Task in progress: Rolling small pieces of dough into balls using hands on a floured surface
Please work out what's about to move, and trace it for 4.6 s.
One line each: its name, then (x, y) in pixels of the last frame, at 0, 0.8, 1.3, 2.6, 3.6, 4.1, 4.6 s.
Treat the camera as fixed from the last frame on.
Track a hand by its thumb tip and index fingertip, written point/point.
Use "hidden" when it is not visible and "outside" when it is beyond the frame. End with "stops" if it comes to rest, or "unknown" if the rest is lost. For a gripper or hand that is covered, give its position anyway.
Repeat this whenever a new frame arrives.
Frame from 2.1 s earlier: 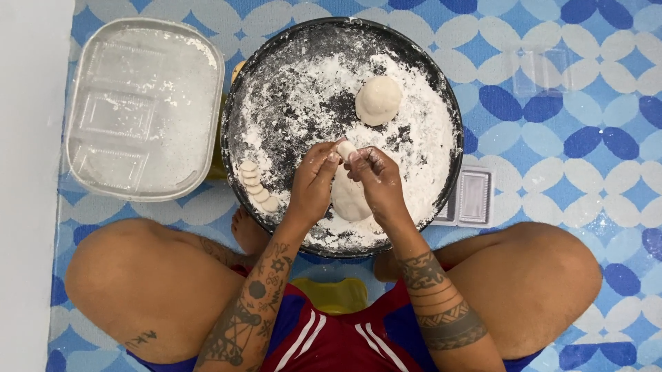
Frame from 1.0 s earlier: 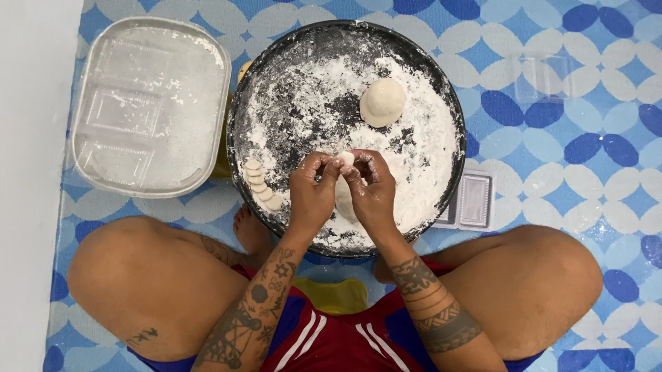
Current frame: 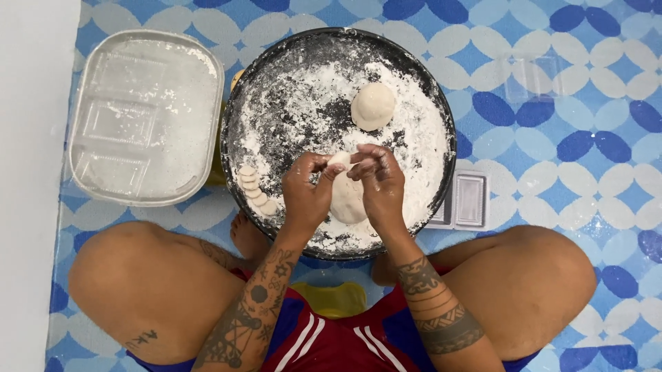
small dough piece: (340, 161) (342, 160) (345, 156) (347, 161) (334, 167) (252, 159) (247, 162)
left hand: (341, 165)/(332, 163) (345, 164)/(336, 156) (341, 166)/(339, 143) (346, 164)/(343, 144) (326, 164)/(328, 158) (247, 157)/(241, 157) (239, 166)/(237, 160)
right hand: (366, 157)/(359, 147) (352, 161)/(348, 159) (351, 161)/(357, 147) (353, 164)/(361, 142) (344, 163)/(339, 161) (343, 174)/(347, 163) (346, 184)/(355, 168)

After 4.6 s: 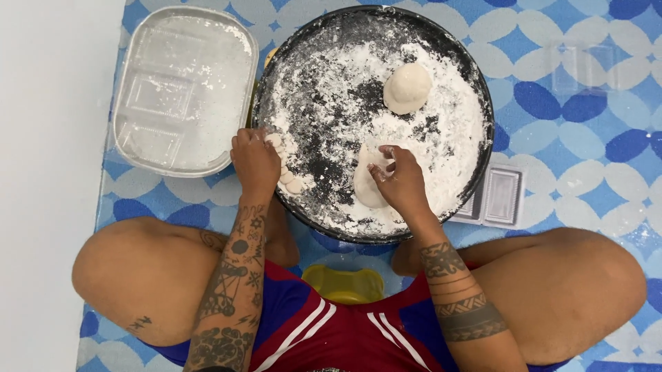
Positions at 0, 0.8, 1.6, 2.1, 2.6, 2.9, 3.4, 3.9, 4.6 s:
large dough lump: (371, 181) (359, 184) (388, 151) (417, 134) (407, 126) (461, 115) (398, 136) (406, 133) (406, 133)
small dough piece: hidden hidden hidden hidden hidden (372, 217) (350, 156) (385, 156) (364, 170)
left hand: (267, 144)/(265, 138) (333, 178)/(351, 162) (370, 160)/(371, 182) (400, 175)/(404, 195) (385, 177)/(393, 193) (367, 215)/(376, 231) (355, 165)/(354, 138) (377, 185)/(378, 144) (372, 174)/(372, 157)
right hand: (372, 167)/(383, 151) (355, 188)/(364, 166) (403, 145)/(394, 171) (406, 129)/(416, 131) (396, 123)/(413, 121) (452, 116)/(464, 118) (396, 140)/(420, 131) (389, 157)/(384, 147) (408, 188)/(412, 187)

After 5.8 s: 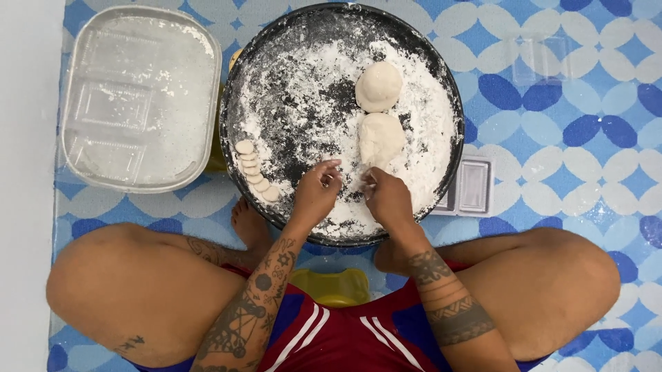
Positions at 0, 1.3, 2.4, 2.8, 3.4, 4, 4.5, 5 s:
small dough piece: (332, 176) (348, 153) (344, 148) (344, 150) (351, 153) (345, 152) (346, 149) (351, 147)
left hand: (339, 180)/(341, 164) (349, 151)/(347, 151) (343, 150)/(345, 156) (339, 147)/(348, 156) (347, 153)/(349, 152) (345, 152)/(342, 152) (342, 150)/(341, 144) (343, 146)/(342, 141)
right hand: (367, 188)/(367, 181) (354, 146)/(349, 156) (352, 146)/(344, 137) (349, 147)/(349, 140) (358, 149)/(353, 146) (346, 153)/(343, 145) (347, 152)/(347, 144) (362, 147)/(356, 141)

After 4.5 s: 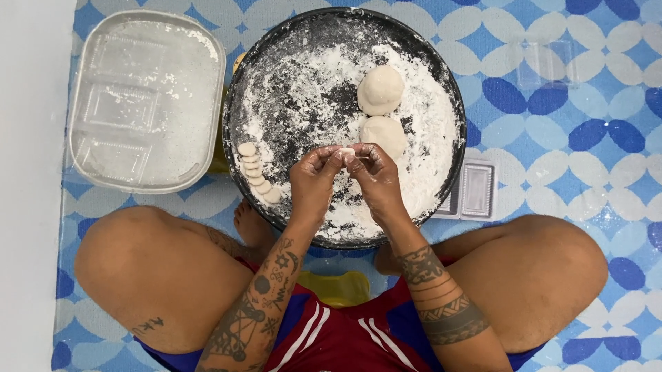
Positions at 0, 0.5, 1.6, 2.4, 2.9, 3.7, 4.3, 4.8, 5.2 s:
small dough piece: (346, 153) (352, 151) (353, 157) (350, 165) (319, 156) (282, 147) (255, 140) stops
left hand: (342, 155)/(342, 148) (344, 150)/(343, 145) (348, 158)/(348, 157) (333, 152)/(343, 153) (313, 155)/(314, 153) (240, 145)/(238, 142) (352, 169)/(343, 158) (368, 159)/(373, 176) (381, 166)/(377, 183)
right hand: (347, 156)/(348, 148) (363, 151)/(357, 145) (361, 158)/(365, 144) (354, 172)/(359, 150) (361, 163)/(351, 159) (378, 168)/(398, 163) (380, 161)/(396, 162) (376, 159)/(376, 165) (372, 153)/(363, 179)

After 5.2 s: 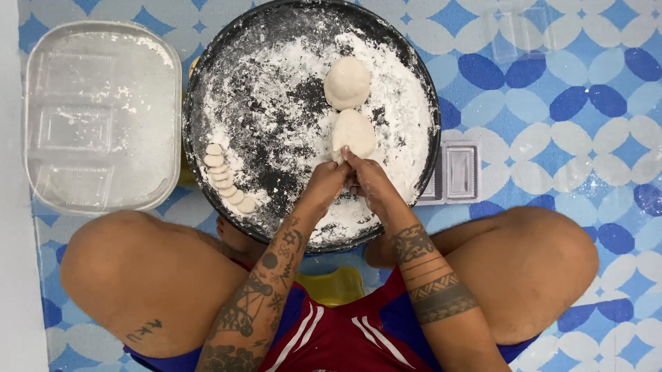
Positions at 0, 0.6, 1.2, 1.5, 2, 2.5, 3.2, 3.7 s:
large dough lump: (353, 134) (349, 138) (326, 143) (343, 122) (329, 136) stops
small dough piece: hidden hidden hidden (328, 228) (299, 184) (328, 176) (332, 174) (319, 168)
round black floured tray: (311, 125) (311, 125) (311, 125) (323, 117) stops
left hand: (355, 162)/(354, 180) (340, 176)/(342, 196) (323, 190)/(332, 206) (327, 228)/(336, 224) (300, 190)/(294, 175) (335, 183)/(335, 168) (330, 171)/(334, 164) (318, 174)/(316, 168)
right hand: (345, 149)/(339, 178) (340, 145)/(342, 166) (317, 148)/(318, 165) (336, 137)/(341, 154) (317, 176)/(321, 177) (363, 167)/(364, 153) (338, 186)/(335, 172) (328, 174)/(322, 167)

